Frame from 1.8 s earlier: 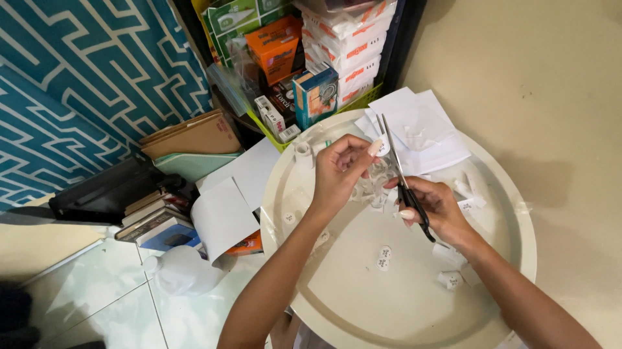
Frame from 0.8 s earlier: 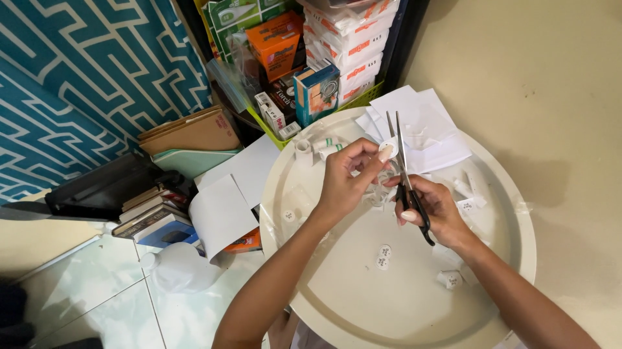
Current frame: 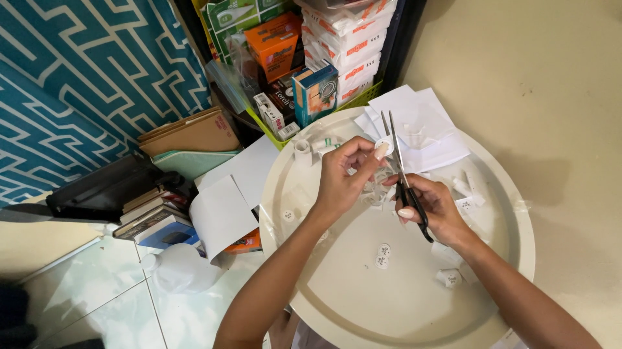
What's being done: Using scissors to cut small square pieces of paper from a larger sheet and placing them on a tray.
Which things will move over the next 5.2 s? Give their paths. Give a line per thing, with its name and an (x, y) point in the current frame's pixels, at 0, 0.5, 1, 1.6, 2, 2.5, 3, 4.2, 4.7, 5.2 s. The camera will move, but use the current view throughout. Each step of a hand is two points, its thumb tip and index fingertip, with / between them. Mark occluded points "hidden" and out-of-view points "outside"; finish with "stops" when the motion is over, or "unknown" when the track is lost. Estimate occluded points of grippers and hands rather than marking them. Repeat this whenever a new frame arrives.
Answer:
left hand: (382, 155)/(382, 157) (380, 153)/(380, 155) (378, 151)/(379, 153) (375, 149)/(378, 152) (377, 152)/(380, 154) (382, 155)/(384, 156) (382, 156)/(383, 158) (374, 149)/(376, 150) (371, 145)/(374, 149) (369, 144)/(371, 148)

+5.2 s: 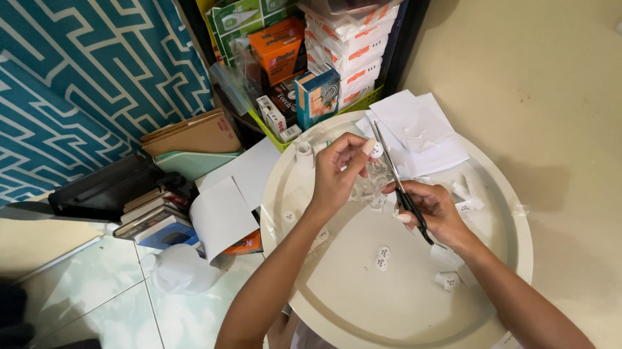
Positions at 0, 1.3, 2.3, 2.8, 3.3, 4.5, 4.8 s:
black-handled scissors: (399, 185) (405, 165) (444, 145) (454, 140) (458, 137) (420, 177) (410, 182)
small round paper label: (374, 149) (376, 151) (391, 268) stops
squarish printed paper piece: hidden hidden hidden hidden (402, 173) (389, 152) (387, 151)
left hand: (370, 147)/(373, 151) (373, 153)/(374, 147) (411, 238)/(417, 238) (394, 207)/(397, 204) (393, 172)/(394, 156) (384, 158)/(382, 140) (385, 158)/(383, 142)
right hand: (399, 218)/(389, 193) (422, 171)/(394, 181) (461, 150)/(425, 156) (471, 149)/(433, 152) (464, 154)/(431, 148) (402, 212)/(398, 181) (397, 211)/(390, 185)

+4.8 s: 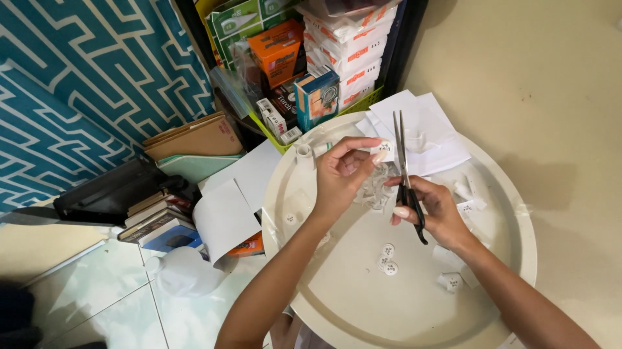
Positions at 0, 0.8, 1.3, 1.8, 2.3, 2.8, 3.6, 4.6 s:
squarish printed paper piece: (383, 150) (387, 157) (386, 158) (384, 156) (382, 155) (380, 153) (375, 150) (369, 149)
left hand: (381, 157)/(378, 142) (382, 159)/(381, 151) (383, 158)/(380, 151) (380, 157)/(378, 151) (376, 155)/(376, 147) (373, 153)/(374, 143) (368, 148)/(364, 132) (364, 145)/(359, 132)

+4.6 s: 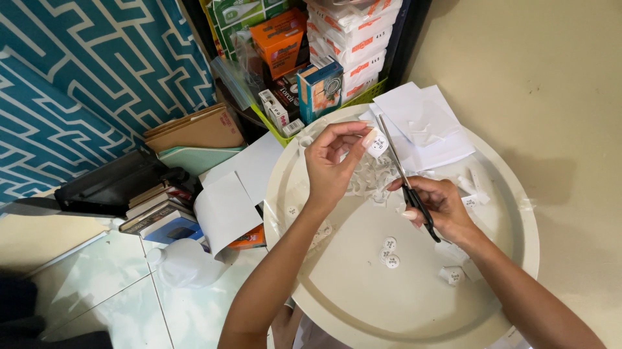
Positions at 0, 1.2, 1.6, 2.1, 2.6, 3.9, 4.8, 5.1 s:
left hand: (369, 138)/(365, 125) (375, 145)/(375, 147) (384, 152)/(378, 156) (383, 154)/(377, 155) (384, 155)/(377, 155) (376, 149)/(373, 149) (381, 152)/(383, 155) (374, 149)/(373, 152)

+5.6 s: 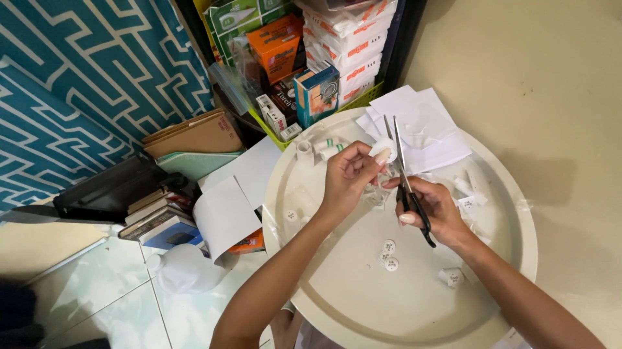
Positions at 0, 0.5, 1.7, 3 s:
squarish printed paper piece: (383, 150) (383, 150) (378, 145) (370, 147)
left hand: (385, 160)/(381, 162) (385, 159)/(380, 162) (377, 154)/(374, 155) (367, 148)/(363, 150)

